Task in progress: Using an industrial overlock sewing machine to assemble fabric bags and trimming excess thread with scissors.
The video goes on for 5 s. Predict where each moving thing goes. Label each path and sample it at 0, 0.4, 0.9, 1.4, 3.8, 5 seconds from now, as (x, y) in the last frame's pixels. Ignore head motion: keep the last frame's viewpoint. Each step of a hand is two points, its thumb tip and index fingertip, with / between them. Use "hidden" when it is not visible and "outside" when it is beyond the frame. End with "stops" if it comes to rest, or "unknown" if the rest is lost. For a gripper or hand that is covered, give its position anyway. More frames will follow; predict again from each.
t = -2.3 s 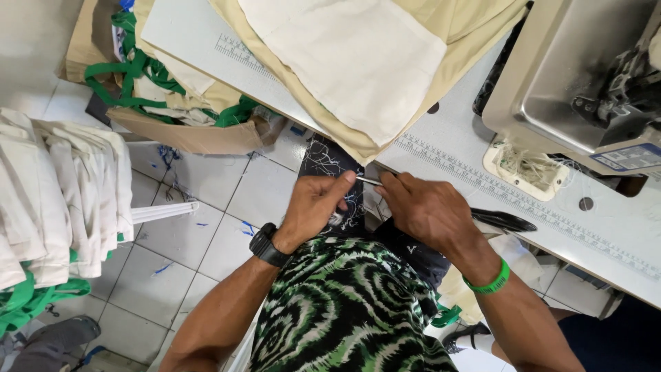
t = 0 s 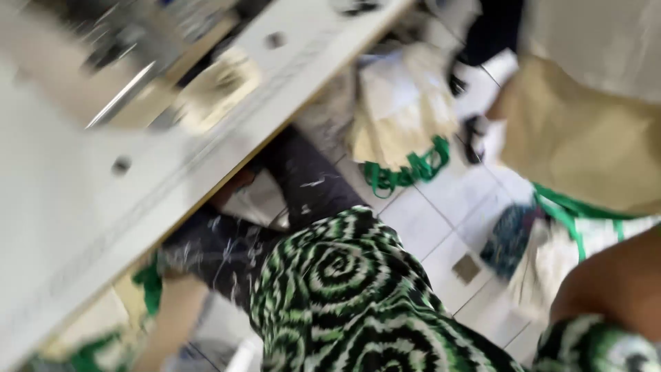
cream and white bag with green handles: hidden hidden (87, 269) (87, 269) (75, 229) (123, 208)
right hand: (581, 104)/(621, 36) (309, 206)/(291, 197) (137, 322)/(100, 311) outside (93, 193)/(54, 119) (126, 177)/(113, 125)

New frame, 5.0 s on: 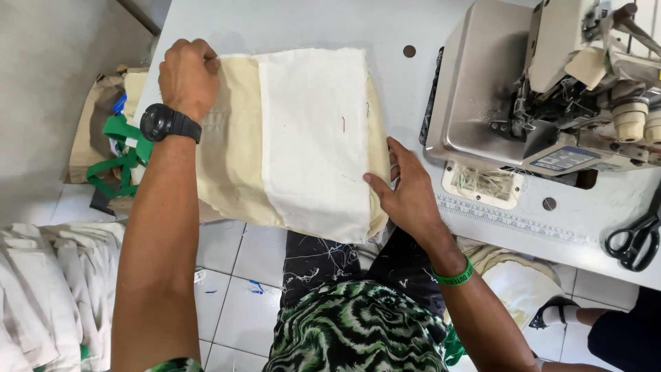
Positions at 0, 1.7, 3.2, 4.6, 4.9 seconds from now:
cream and white bag with green handles: (289, 143) (367, 79) (369, 127) (450, 186) (457, 180)
right hand: (366, 177)/(392, 138) (384, 175)/(370, 171) (458, 216)/(465, 199) (464, 227)/(465, 232) (469, 217)/(472, 230)

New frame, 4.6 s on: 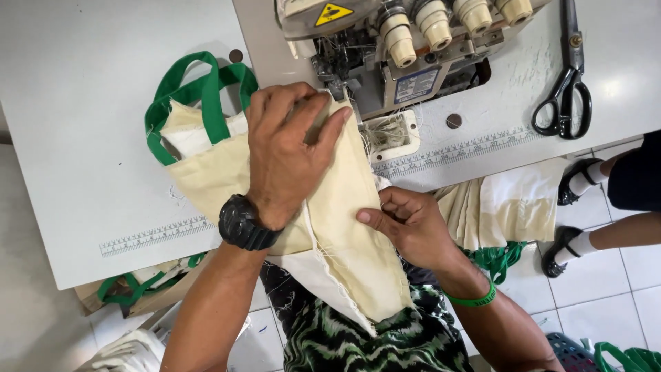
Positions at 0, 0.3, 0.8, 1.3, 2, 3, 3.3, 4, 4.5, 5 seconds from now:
cream and white bag with green handles: (299, 202) (300, 194) (301, 196) (303, 199) (296, 168) (231, 143) (221, 142) (223, 143) (221, 127) (218, 106)
left hand: (347, 111)/(328, 100) (342, 103)/(322, 93) (334, 125)/(324, 97) (331, 121)/(322, 89) (306, 64)/(297, 59) (390, 298)/(379, 285) (410, 308)/(400, 259) (333, 132)/(331, 115) (327, 104)/(325, 88) (310, 65)/(312, 59)
right hand: (359, 216)/(365, 219) (358, 205)/(369, 215) (366, 230)/(385, 247) (366, 221)/(386, 240) (353, 172)/(381, 195) (334, 231)/(320, 233) (354, 210)/(380, 231) (365, 220)/(372, 231) (363, 202)/(368, 215) (364, 172)/(363, 184)

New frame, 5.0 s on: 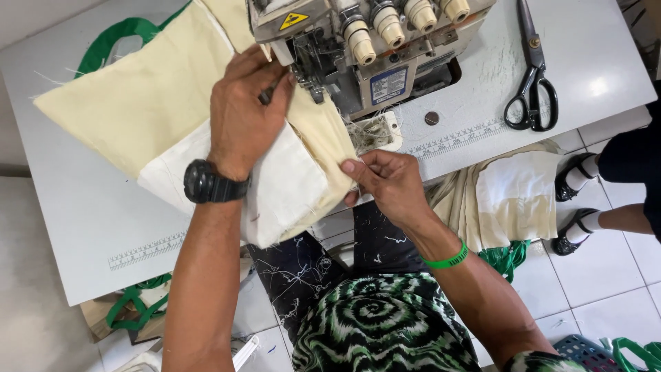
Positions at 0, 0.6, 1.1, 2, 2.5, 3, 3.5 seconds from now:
black-handled scissors: (534, 70) (534, 70) (534, 70) (534, 70) (530, 74) (541, 204) (326, 193)
cream and white bag with green handles: (212, 114) (192, 93) (178, 102) (161, 71) (133, 66) (140, 84) (121, 126)
left hand: (290, 74)/(292, 69) (261, 39)/(259, 30) (304, 156)/(312, 144) (300, 126)/(307, 110) (282, 92)/(293, 80) (261, 72)/(262, 72) (239, 112)/(229, 112)
right hand: (346, 166)/(347, 177) (314, 127)/(349, 124) (327, 135)/(346, 128) (446, 104)/(461, 93) (520, 122)/(556, 80) (593, 275)/(558, 217) (369, 221)/(356, 217)

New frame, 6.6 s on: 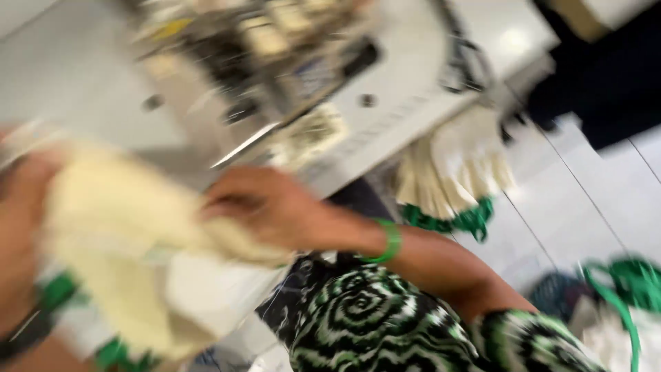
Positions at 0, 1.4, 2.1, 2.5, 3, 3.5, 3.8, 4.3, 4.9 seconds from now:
cream and white bag with green handles: (150, 248) (146, 254) (176, 240) (182, 237) (208, 230) (192, 235) (189, 237) (209, 240) (206, 234)
left hand: (56, 153)/(58, 146) (229, 193)/(183, 174) (236, 161)/(241, 140) (246, 164)/(241, 138) (244, 142)/(238, 125) (265, 155)/(243, 151) (254, 157)/(243, 143) (257, 151)/(250, 136) (229, 129)/(230, 125)
right hand: (207, 218)/(201, 208) (247, 205)/(260, 216) (281, 184)/(281, 181) (287, 180)/(289, 189) (291, 166)/(297, 184) (288, 178)/(290, 186) (286, 177)/(292, 188) (295, 181)/(303, 202) (279, 163)/(301, 184)

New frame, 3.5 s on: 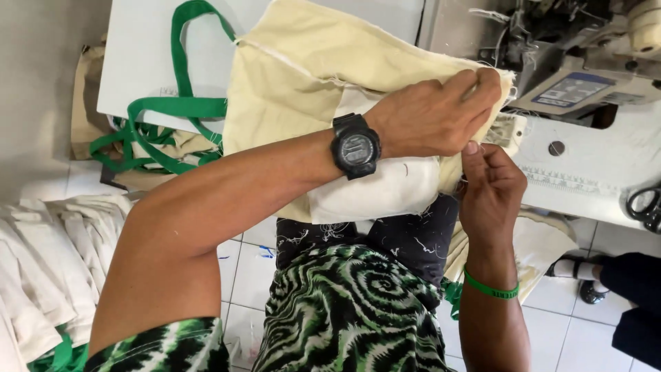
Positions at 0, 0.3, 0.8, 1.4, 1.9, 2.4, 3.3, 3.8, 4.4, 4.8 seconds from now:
cream and white bag with green handles: (346, 114) (341, 113) (374, 133) (385, 127) (395, 127) (403, 129) (381, 102) (380, 96) (399, 110) (401, 131)
left hand: (483, 112)/(470, 91) (476, 105)/(480, 85) (486, 103)/(491, 85) (494, 63)/(496, 61) (501, 61)/(508, 55) (500, 50)/(511, 45) (305, 121)/(299, 121) (355, 53)/(355, 56) (387, 95)/(434, 41) (482, 93)/(492, 72)
right hand: (469, 146)/(458, 152) (469, 144)/(458, 156) (489, 156)/(472, 177) (489, 130)/(486, 163) (468, 159)/(475, 194) (473, 151)/(474, 179) (459, 175)/(471, 197) (426, 156)/(440, 171) (438, 167)/(444, 178) (463, 193)/(462, 210)

